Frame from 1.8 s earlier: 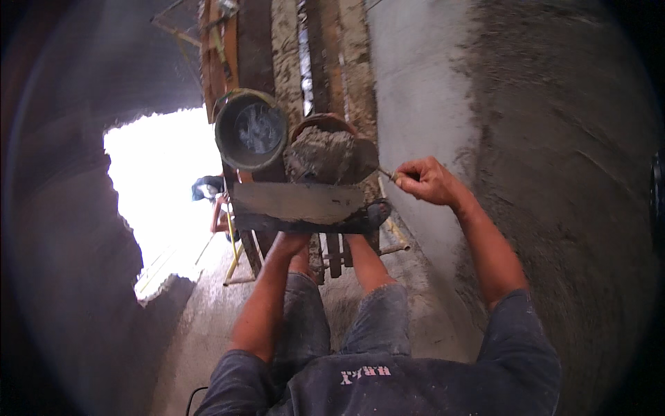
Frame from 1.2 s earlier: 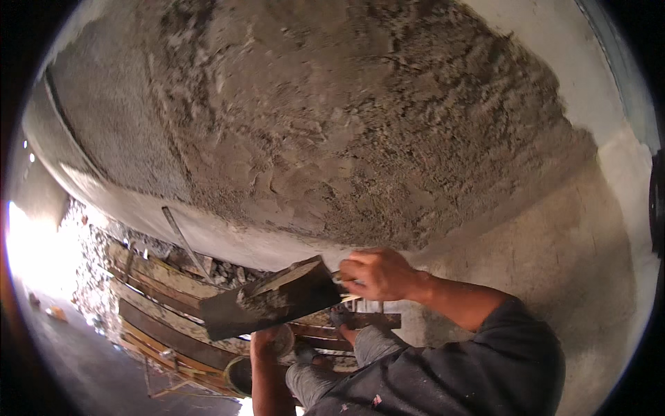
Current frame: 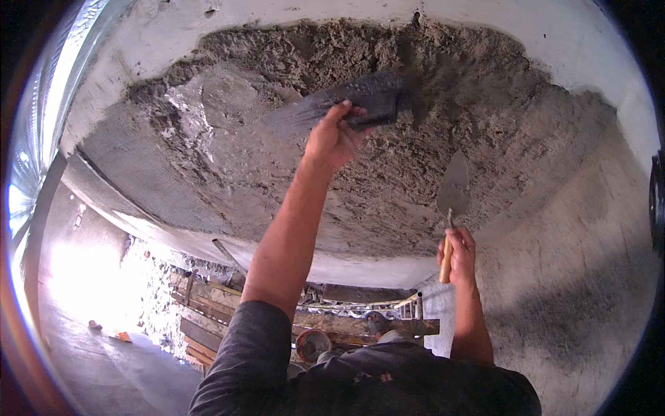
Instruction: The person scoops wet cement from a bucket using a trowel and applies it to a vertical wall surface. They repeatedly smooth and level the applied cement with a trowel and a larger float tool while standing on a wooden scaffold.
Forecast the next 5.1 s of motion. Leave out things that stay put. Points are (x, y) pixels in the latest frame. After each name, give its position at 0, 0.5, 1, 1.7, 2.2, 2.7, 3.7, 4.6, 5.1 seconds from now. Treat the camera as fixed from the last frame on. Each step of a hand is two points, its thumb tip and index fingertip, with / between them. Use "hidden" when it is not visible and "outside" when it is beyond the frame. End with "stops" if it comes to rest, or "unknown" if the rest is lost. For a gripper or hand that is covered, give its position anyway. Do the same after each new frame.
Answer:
pointed trowel with wooden handle: (453, 198) (376, 118) (274, 96) (379, 116) (255, 120) (312, 126) (379, 231) (356, 224) (318, 321)
black rectangular plastering float: (338, 104) (283, 72) (211, 71) (227, 263) (254, 302) (248, 351) (242, 374) (299, 409) (320, 385)
left hand: (344, 105)/(351, 105) (274, 72)/(287, 75) (202, 70)/(215, 72) (232, 268)/(226, 258) (262, 313)/(259, 309) (268, 357)/(263, 349) (249, 380)/(247, 371) (311, 409)/(306, 405) (319, 378)/(318, 379)
right hand: (450, 230)/(449, 235) (358, 141)/(343, 150) (258, 117)/(250, 128) (369, 143)/(364, 159) (262, 144)/(270, 153) (307, 156)/(317, 160) (390, 259)/(401, 262) (365, 236)/(374, 232) (334, 324)/(336, 320)

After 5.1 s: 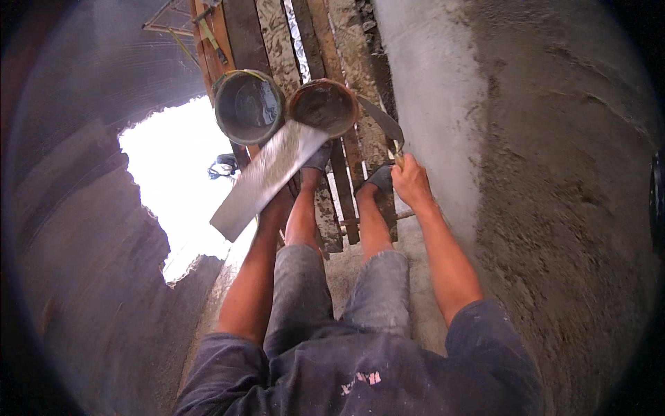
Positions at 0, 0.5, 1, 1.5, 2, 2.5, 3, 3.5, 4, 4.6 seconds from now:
pointed trowel with wooden handle: (391, 128) (342, 111) (354, 114) (346, 136) (348, 123) (362, 116) (354, 125) (359, 126) (346, 134) (347, 133)
black rectangular plastering float: (270, 177) (285, 75) (305, 92) (302, 108) (301, 111) (309, 100) (298, 105) (300, 103) (289, 102) (284, 106)
orange cement bucket: (323, 109) (323, 109) (339, 116) (342, 125) (338, 121) (339, 120) (341, 123) (345, 122) (340, 125) (339, 124)
left hand: (283, 171)/(279, 163) (300, 75)/(298, 72) (323, 86)/(317, 81) (314, 96)/(311, 96) (321, 97)/(315, 100) (322, 90)/(319, 96) (313, 96)/(310, 101) (315, 93)/(314, 98) (303, 94)/(309, 102) (300, 98)/(303, 104)
right hand: (398, 164)/(404, 162) (359, 133)/(367, 132) (365, 119)/(373, 121) (355, 139)/(364, 144) (366, 144)/(369, 141) (370, 124)/(374, 119) (369, 141)/(375, 138) (371, 132)/(376, 133) (345, 145)/(353, 153) (357, 157)/(362, 156)

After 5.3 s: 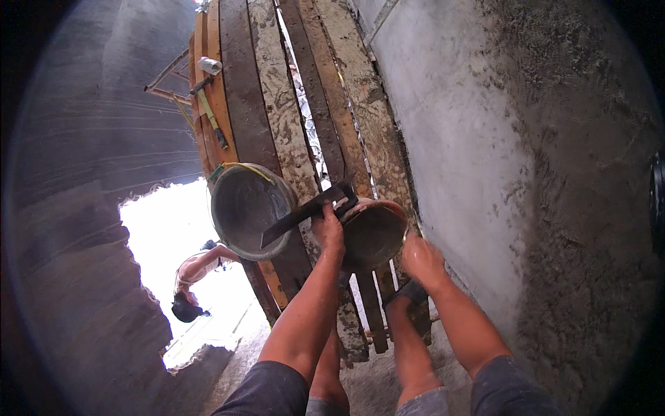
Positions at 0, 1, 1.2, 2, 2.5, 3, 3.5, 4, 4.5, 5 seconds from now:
pointed trowel with wooden handle: (390, 237) (371, 242) (369, 247) (378, 237) (395, 230) (373, 242) (364, 235) (363, 234) (364, 302) hidden
black rectangular plastering float: (306, 212) (291, 207) (293, 201) (309, 189) (307, 185) (303, 194) (292, 176) (202, 252) (284, 277) (391, 326)
orange cement bucket: (370, 235) (364, 230) (361, 233) (373, 230) (372, 228) (370, 230) (352, 218) stops
left hand: (327, 200)/(323, 202) (310, 195)/(318, 202) (308, 193)/(315, 197) (326, 183)/(333, 187) (329, 179)/(332, 182) (322, 185)/(327, 186) (319, 172)/(315, 164) (228, 264)/(224, 247) (290, 314)/(296, 295) (377, 369)/(403, 330)
right hand: (405, 250)/(410, 246) (367, 267)/(371, 262) (378, 262)/(379, 261) (380, 259)/(382, 258) (403, 239)/(412, 242) (381, 257)/(387, 261) (379, 256)/(387, 264) (386, 261)/(396, 271) (415, 360)/(433, 354) unknown

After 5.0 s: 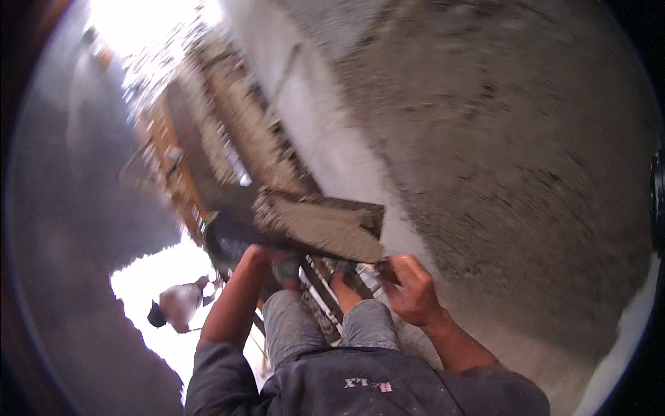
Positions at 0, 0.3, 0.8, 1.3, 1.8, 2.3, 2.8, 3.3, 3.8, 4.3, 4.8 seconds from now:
pointed trowel with wooden handle: (348, 239) (438, 237) (534, 299) (524, 333) (530, 323) (562, 286) (597, 265) (619, 207) (553, 184) (599, 264) (615, 268)
black rectangular plastering float: (296, 224) (339, 204) (434, 218) (516, 250) (576, 267) (591, 262) (620, 229) (641, 161) (613, 117) (425, 171) (416, 171)
left hand: (299, 241)/(302, 226) (335, 228)/(341, 212) (420, 230)/(431, 217) (501, 258)/(513, 255) (568, 280)/(570, 276) (589, 273)/(585, 275) (622, 229)/(617, 233) (646, 159)/(638, 163) (612, 123)/(610, 116) (424, 188)/(424, 168) (412, 194)/(417, 171)
right hand: (385, 282)/(389, 260) (450, 298)/(458, 280) (508, 316)/(505, 317) (511, 336)/(504, 335) (521, 326)/(516, 322) (566, 288)/(573, 279) (594, 262)/(592, 255) (615, 199)/(611, 191) (538, 205)/(531, 209) (591, 286)/(591, 290) (610, 287)/(605, 294)

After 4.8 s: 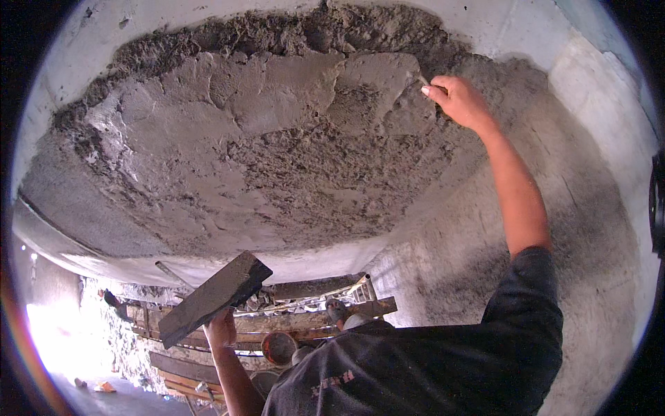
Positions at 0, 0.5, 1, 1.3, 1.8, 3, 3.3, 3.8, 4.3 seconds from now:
pointed trowel with wooden handle: (403, 73) (451, 74) (358, 64) (404, 48) (409, 117) (308, 217) (267, 251) (258, 273) (416, 145)
black rectangular plastering float: (215, 300) (206, 345) (218, 338) (220, 345) (203, 335) (227, 307) (232, 298) (213, 357) (229, 414)
left hand: (228, 308)/(217, 297) (212, 351)/(208, 344) (228, 344)/(225, 337) (225, 348)/(223, 341) (205, 341)/(204, 337) (237, 312)/(229, 306) (252, 301)/(238, 291) (227, 353)/(219, 350) (238, 401)/(229, 399)
right hand: (425, 88)/(438, 93) (466, 105)/(476, 114) (391, 82)/(407, 86) (434, 70)/(446, 81) (433, 127)/(444, 128) (332, 242)/(338, 237) (295, 272)/(301, 267) (304, 280)/(300, 268) (409, 188)/(414, 183)

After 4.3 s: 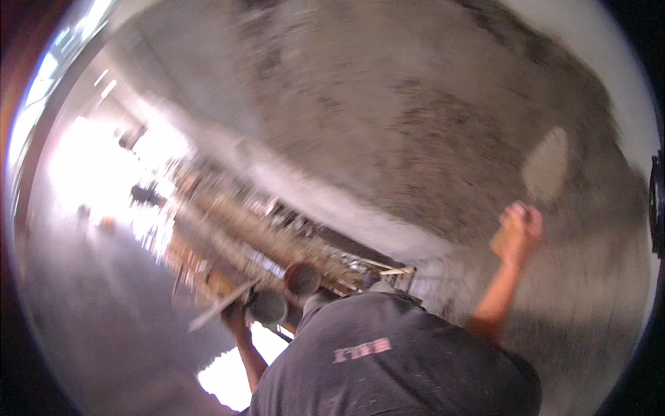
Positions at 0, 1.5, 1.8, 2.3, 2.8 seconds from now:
pointed trowel with wooden handle: (542, 177) (470, 90) (532, 118) (528, 154) (511, 95)
right hand: (520, 207)/(524, 206) (463, 117)/(463, 126) (522, 143)/(522, 150) (509, 171)/(497, 175) (487, 107)/(475, 117)

